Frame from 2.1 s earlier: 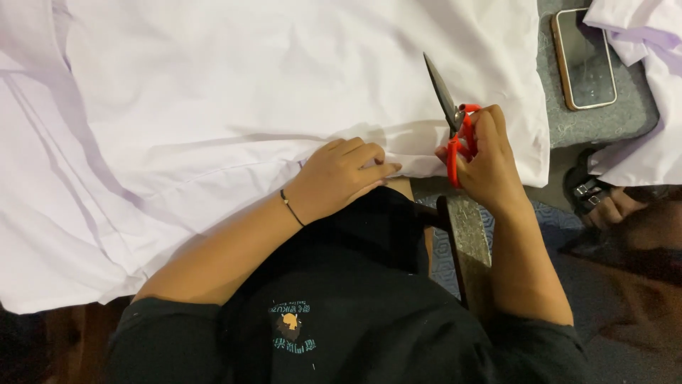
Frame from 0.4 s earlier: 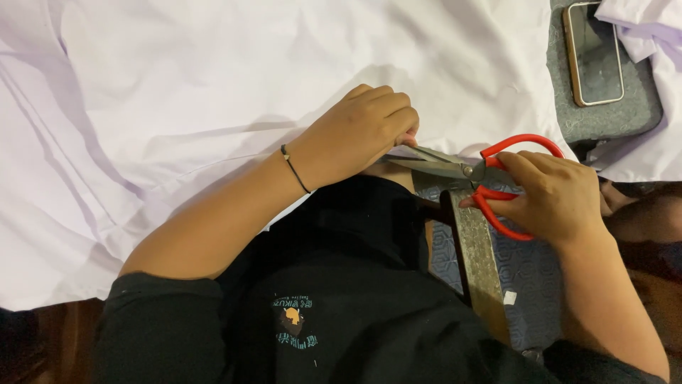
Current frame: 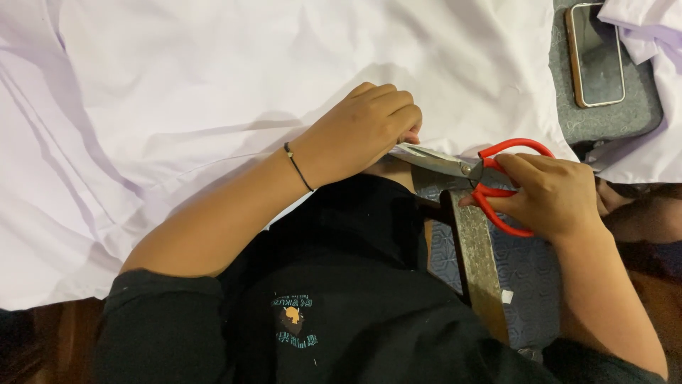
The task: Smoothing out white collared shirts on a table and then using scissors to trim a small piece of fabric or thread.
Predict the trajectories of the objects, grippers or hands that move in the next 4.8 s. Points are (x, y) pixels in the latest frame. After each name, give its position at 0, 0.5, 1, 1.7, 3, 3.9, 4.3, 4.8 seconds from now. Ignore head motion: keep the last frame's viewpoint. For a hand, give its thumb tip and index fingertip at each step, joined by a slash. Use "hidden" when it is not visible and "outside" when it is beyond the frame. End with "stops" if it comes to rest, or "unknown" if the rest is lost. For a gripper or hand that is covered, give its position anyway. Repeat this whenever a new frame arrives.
red-handled scissors: (473, 171) (472, 170) (489, 160) (495, 180) (459, 165) (494, 139) (535, 114) (508, 106)
white collared shirt: (304, 64) (302, 67) (302, 66) (306, 68) (300, 72) (300, 55) (300, 55) (320, 44)
left hand: (414, 129)/(402, 138) (412, 130)/(400, 135) (393, 118)/(377, 122) (373, 158)/(373, 163) (384, 113)/(380, 138) (350, 71)/(356, 87) (354, 129)/(326, 137) (390, 152)/(390, 154)
right hand: (467, 193)/(499, 168) (464, 199)/(501, 175) (476, 193)/(507, 155) (476, 227)/(493, 180) (448, 206)/(489, 162) (474, 193)/(518, 141) (499, 156)/(544, 130) (488, 145)/(495, 116)

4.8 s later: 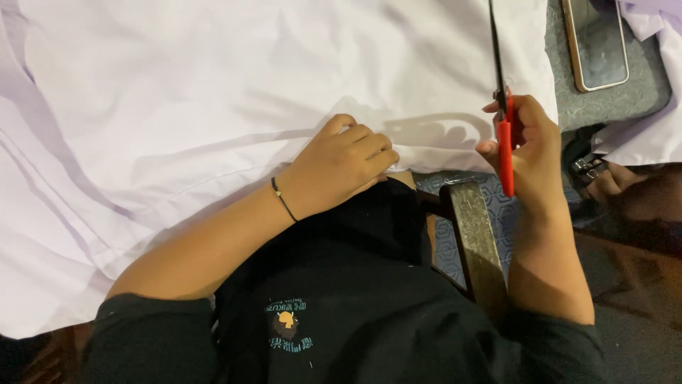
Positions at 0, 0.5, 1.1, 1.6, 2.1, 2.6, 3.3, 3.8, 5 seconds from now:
red-handled scissors: (502, 105) (432, 139) (436, 117) (445, 133) (476, 162) (482, 176) (482, 178) (480, 181) (473, 184)
white collared shirt: (293, 64) (284, 57) (275, 60) stops
left hand: (381, 160)/(382, 162) (375, 157)/(376, 151) (379, 161)/(381, 142) (377, 150)/(377, 147) (367, 149)/(380, 148) (371, 137)/(381, 150) (377, 139)/(379, 150) (370, 137)/(382, 149) (369, 135)/(384, 149)
right hand: (482, 149)/(490, 114) (407, 172)/(427, 147) (405, 152)/(424, 137) (415, 166)/(436, 141) (471, 207)/(499, 161) (474, 218)/(507, 180) (477, 214)/(513, 186) (476, 215)/(517, 193) (468, 218)/(514, 199)

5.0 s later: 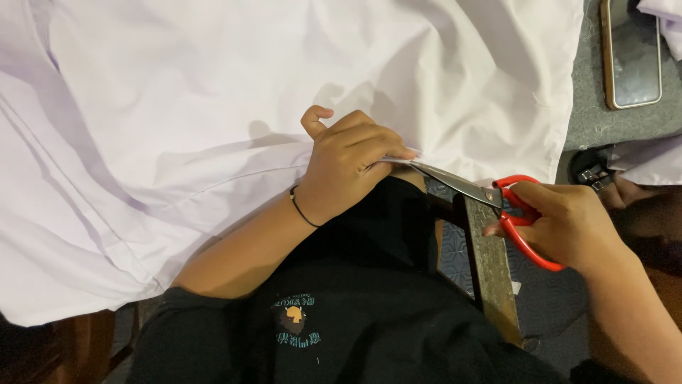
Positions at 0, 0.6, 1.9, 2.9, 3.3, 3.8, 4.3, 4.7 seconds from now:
red-handled scissors: (493, 197) (491, 194) (479, 187) (482, 188) (482, 189) (485, 188) (517, 173) (482, 194)
left hand: (395, 143)/(411, 159) (398, 144)/(408, 160) (402, 163)/(402, 159) (403, 171)/(403, 165) (406, 172)/(401, 166) (409, 171)/(401, 165) (378, 165)/(387, 152) (380, 165)/(391, 159)
right hand: (485, 232)/(535, 216) (480, 250)/(518, 201) (456, 231)/(514, 191) (458, 227)/(521, 196) (459, 229)/(525, 201) (459, 222)/(528, 206) (485, 228)/(539, 181) (455, 233)/(521, 199)

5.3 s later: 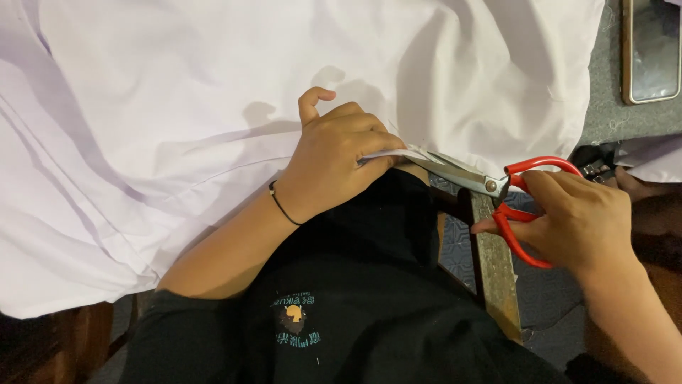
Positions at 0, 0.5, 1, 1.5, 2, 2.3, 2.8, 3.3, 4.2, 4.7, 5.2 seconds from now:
red-handled scissors: (496, 187) (495, 187) (493, 187) (503, 182) (609, 84) outside outside outside hidden hidden hidden
white collared shirt: (318, 64) (319, 64) (318, 64) (318, 64) (322, 36) (331, 13) (332, 21) outside (295, 32) (268, 54) (260, 42)
left hand: (396, 154)/(403, 154) (397, 155)/(401, 155) (399, 154)/(403, 156) (402, 154)/(402, 152) (409, 181)/(423, 172) (408, 197)/(406, 187) (370, 182)/(383, 180) (310, 162)/(324, 147) (18, 157)/outside outside outside
right hand: (475, 225)/(538, 201) (473, 229)/(541, 208) (473, 230)/(537, 206) (479, 226)/(535, 198) (566, 112)/(601, 118) outside outside outside (513, 165)/(518, 160) (564, 113)/(549, 105) (621, 103)/(599, 96)

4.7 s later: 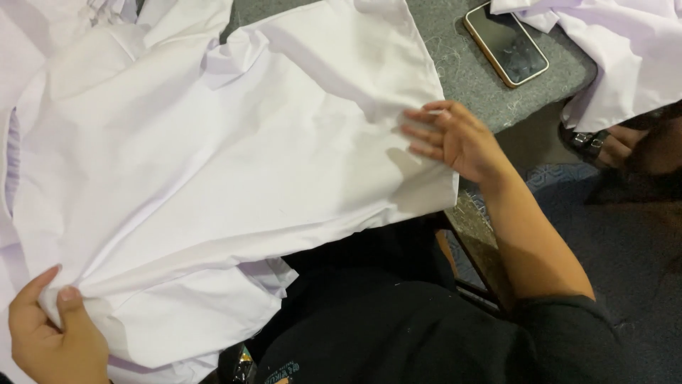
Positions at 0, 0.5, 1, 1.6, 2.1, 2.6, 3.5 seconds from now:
left hand: (67, 295)/(51, 271) (66, 292)/(52, 266) (68, 287)/(53, 262) (66, 294)/(51, 268) (319, 260)/(298, 214) (368, 245)/(359, 201) (349, 247)/(343, 204)
right hand: (439, 120)/(427, 119) (473, 98)/(458, 99) (453, 82)/(438, 88) (341, 134)/(334, 133) (313, 169)/(291, 159) (322, 132)/(305, 136) (331, 133)/(325, 140)

